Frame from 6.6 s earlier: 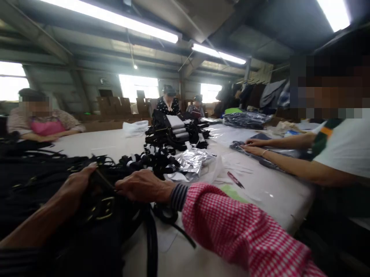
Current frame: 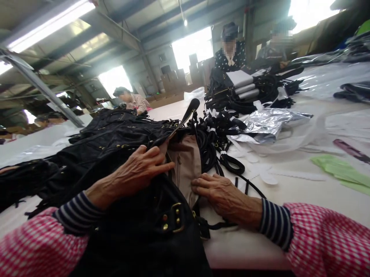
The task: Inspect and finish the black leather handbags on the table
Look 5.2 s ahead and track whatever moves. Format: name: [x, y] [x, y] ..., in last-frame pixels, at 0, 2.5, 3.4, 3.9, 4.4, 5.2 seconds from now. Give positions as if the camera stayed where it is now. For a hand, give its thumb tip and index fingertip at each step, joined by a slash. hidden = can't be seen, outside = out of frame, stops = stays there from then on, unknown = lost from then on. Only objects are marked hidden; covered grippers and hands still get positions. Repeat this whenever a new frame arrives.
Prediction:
black leather handbag with gold buckles: [150, 215] [149, 212] [152, 214] [151, 211] [147, 210] [153, 203]
left hand: [153, 164]/[172, 163] [163, 167]/[168, 170] [168, 167]/[168, 170] [167, 172]/[177, 172] [163, 172]/[170, 175] [170, 166]/[176, 166]
right hand: [205, 196]/[193, 195] [241, 160]/[239, 157] [182, 156]/[182, 158] [187, 190]/[185, 192] [185, 181]/[181, 187] unknown

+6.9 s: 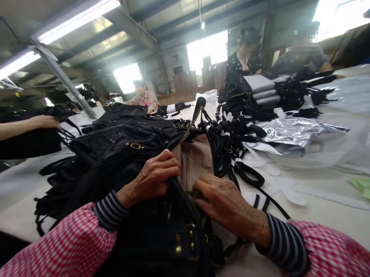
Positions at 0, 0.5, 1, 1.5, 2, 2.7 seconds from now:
black leather handbag with gold buckles: [159, 219] [158, 216] [162, 210] [166, 201] [166, 206] [165, 212]
coiled black strap with white wrap: [249, 174] [249, 174] [249, 174] [249, 174] [249, 174] [269, 161]
left hand: [168, 175]/[179, 178] [174, 179]/[185, 176] [186, 162]/[189, 161] [185, 155]/[184, 156] [195, 162]/[192, 165] [192, 159]/[189, 162]
right hand: [198, 198]/[198, 197] [192, 194]/[192, 190] [201, 171]/[196, 169] [193, 156]/[190, 158] [222, 153]/[220, 156] [249, 156]/[249, 149]

